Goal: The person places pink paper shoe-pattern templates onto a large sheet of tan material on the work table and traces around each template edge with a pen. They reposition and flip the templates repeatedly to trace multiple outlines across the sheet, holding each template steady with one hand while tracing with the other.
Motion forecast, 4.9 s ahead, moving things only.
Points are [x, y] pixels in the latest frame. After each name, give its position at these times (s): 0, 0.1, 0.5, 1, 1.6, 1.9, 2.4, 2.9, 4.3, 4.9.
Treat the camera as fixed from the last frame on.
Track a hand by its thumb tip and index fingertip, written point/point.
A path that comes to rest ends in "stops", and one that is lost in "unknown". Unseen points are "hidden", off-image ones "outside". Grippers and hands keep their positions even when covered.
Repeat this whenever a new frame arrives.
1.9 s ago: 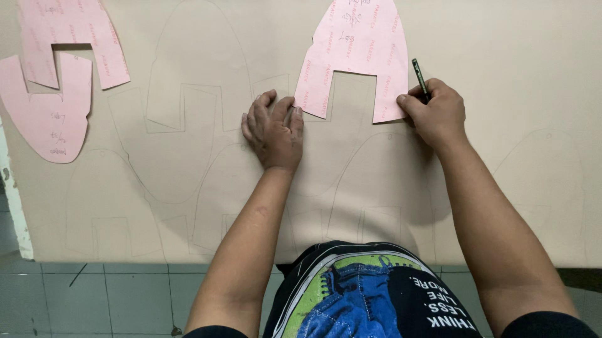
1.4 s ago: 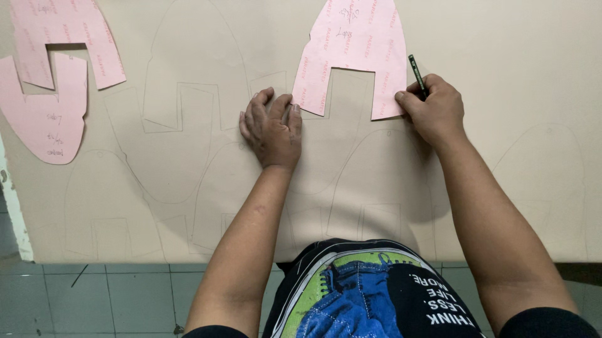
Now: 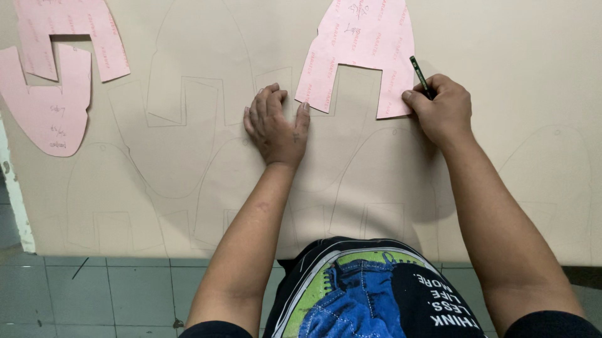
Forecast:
right hand: [408, 95]/[416, 99] [408, 94]/[416, 98] [408, 94]/[415, 96] [407, 91]/[413, 93] [408, 87]/[412, 91] [410, 88]/[414, 90] [405, 97]/[414, 90] [400, 102]/[413, 84] [398, 112]/[412, 84] [394, 102]/[416, 96]

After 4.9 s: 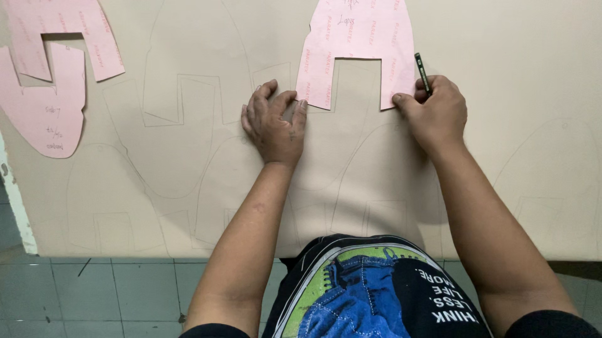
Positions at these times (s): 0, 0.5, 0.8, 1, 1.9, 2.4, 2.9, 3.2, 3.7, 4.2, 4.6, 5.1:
pink paper shoe template: [359, 41] [358, 44] [358, 44] [358, 44] [371, 34] [360, 40] [364, 40] [363, 39] [363, 41] [362, 41] [361, 38] [361, 30]
dark green pen: [423, 75] [422, 81] [421, 84] [407, 89] [302, 59] [353, 14] outside [463, 72] [453, 107] [413, 114] [410, 51] [360, 58]
left hand: [305, 104]/[296, 99] [304, 104]/[295, 99] [304, 107]/[295, 99] [333, 102]/[332, 87] [383, 105]/[369, 78] [383, 109]/[389, 59] [377, 104]/[394, 63] [380, 104]/[390, 64] [380, 108]/[385, 65] [342, 93]/[359, 56] [323, 88]/[333, 77] [313, 73]/[327, 57]
right hand: [396, 98]/[419, 92] [395, 102]/[413, 100] [395, 102]/[416, 101] [393, 104]/[417, 102] [288, 68]/[299, 68] unknown

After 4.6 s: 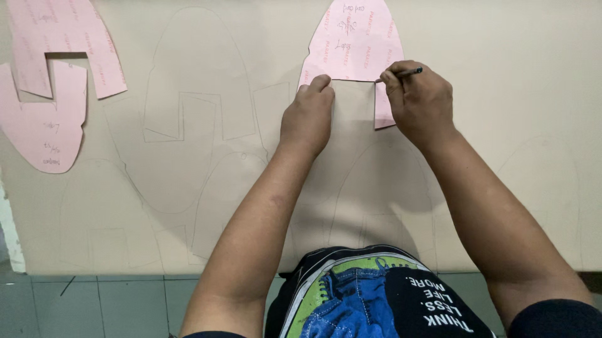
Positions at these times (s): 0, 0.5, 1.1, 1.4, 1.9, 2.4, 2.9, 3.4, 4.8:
pink paper shoe template: [354, 62] [354, 55] [355, 63] [355, 63] [351, 63] [450, 141] [515, 197] [506, 160] [462, 143]
dark green pen: [400, 75] [354, 81] [352, 137] [323, 133] [414, 81] [504, 213] outside outside [528, 111]
left hand: [319, 107]/[328, 97] [309, 93]/[322, 79] [324, 67]/[319, 67] [324, 64]/[320, 64] [325, 132]/[329, 105] [363, 226]/[364, 194] [363, 216]/[352, 181] [373, 202]/[359, 176] [426, 191]/[409, 134]
right hand: [384, 73]/[390, 77] [340, 83]/[344, 81] [337, 140]/[339, 133] [311, 135]/[312, 128] [395, 96]/[404, 89] [481, 196]/[484, 190] [571, 217]/[600, 200] [567, 163]/[568, 159] [511, 136]/[542, 83]

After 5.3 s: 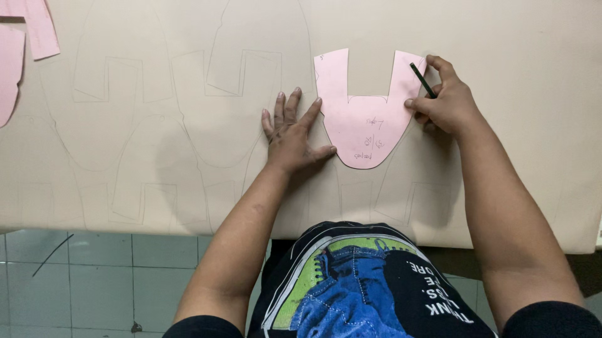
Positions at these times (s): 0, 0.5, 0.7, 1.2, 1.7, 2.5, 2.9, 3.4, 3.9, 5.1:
pink paper shoe template: [367, 113] [368, 112] [367, 113] [369, 113] [368, 113] [389, 102] [399, 98] [372, 111] stops
dark green pen: [425, 84] [424, 84] [425, 84] [426, 83] [424, 85] [330, 118] [323, 80] [323, 29] [367, 20] [424, 26]
left hand: [336, 156]/[320, 103] [337, 156]/[320, 102] [336, 156]/[319, 102] [339, 157]/[321, 104] [335, 154]/[332, 113] [359, 161]/[357, 156] [359, 142]/[353, 127] [359, 130]/[357, 125] [354, 134]/[354, 123] [350, 136]/[370, 110]
right hand: [410, 107]/[433, 59] [410, 108]/[432, 60] [410, 108]/[432, 59] [411, 108]/[433, 60] [411, 108]/[433, 60] [322, 124]/[330, 123] [312, 84]/[323, 86] [305, 32]/[313, 36] [347, 18]/[354, 23] [409, 23]/[413, 25]

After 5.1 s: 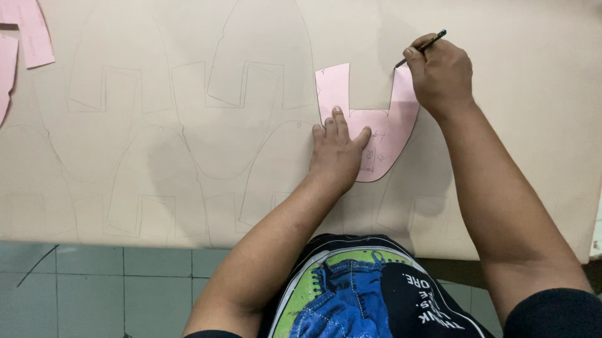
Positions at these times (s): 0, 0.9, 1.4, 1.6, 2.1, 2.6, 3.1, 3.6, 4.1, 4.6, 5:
pink paper shoe template: [370, 123] [367, 123] [365, 126] [367, 126] [367, 126] [402, 94] [409, 57] stops
dark green pen: [421, 49] [437, 138] [372, 192] [352, 173] [428, 97] [497, 108] [488, 80] [467, 79] stops
left hand: [348, 151]/[368, 125] [344, 157]/[359, 127] [340, 157]/[342, 124] [328, 137]/[340, 126] [320, 130]/[315, 119] [346, 109]/[359, 103] [351, 112]/[348, 84] [349, 106]/[350, 86] [348, 108]/[344, 86] [351, 106]/[352, 91] [350, 107]/[350, 91]
right hand: [407, 45]/[411, 47] [420, 135]/[425, 136] [360, 191]/[365, 185] [339, 173]/[344, 168] [414, 111]/[418, 105] [487, 101]/[467, 99] [453, 83]/[466, 75] [440, 97]/[458, 77] [443, 96]/[458, 77] [445, 92]/[460, 72] [444, 93]/[460, 78]

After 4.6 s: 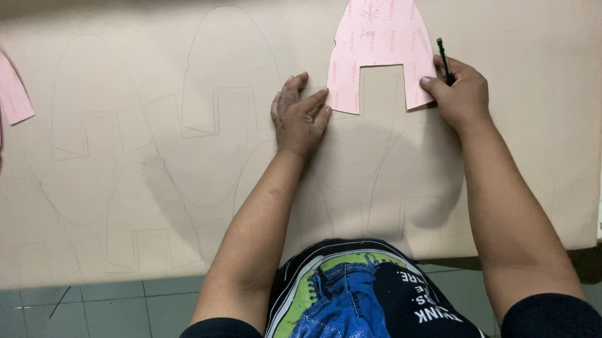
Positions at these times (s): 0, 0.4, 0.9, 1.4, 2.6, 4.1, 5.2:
dark green pen: [446, 63] [444, 63] [441, 62] [439, 67] [443, 68] [437, 73] [437, 70]
right hand: [422, 80]/[434, 58] [420, 82]/[436, 64] [419, 82]/[435, 69] [419, 87]/[436, 74] [421, 88]/[437, 68] [420, 90]/[432, 69] [421, 86]/[432, 67]

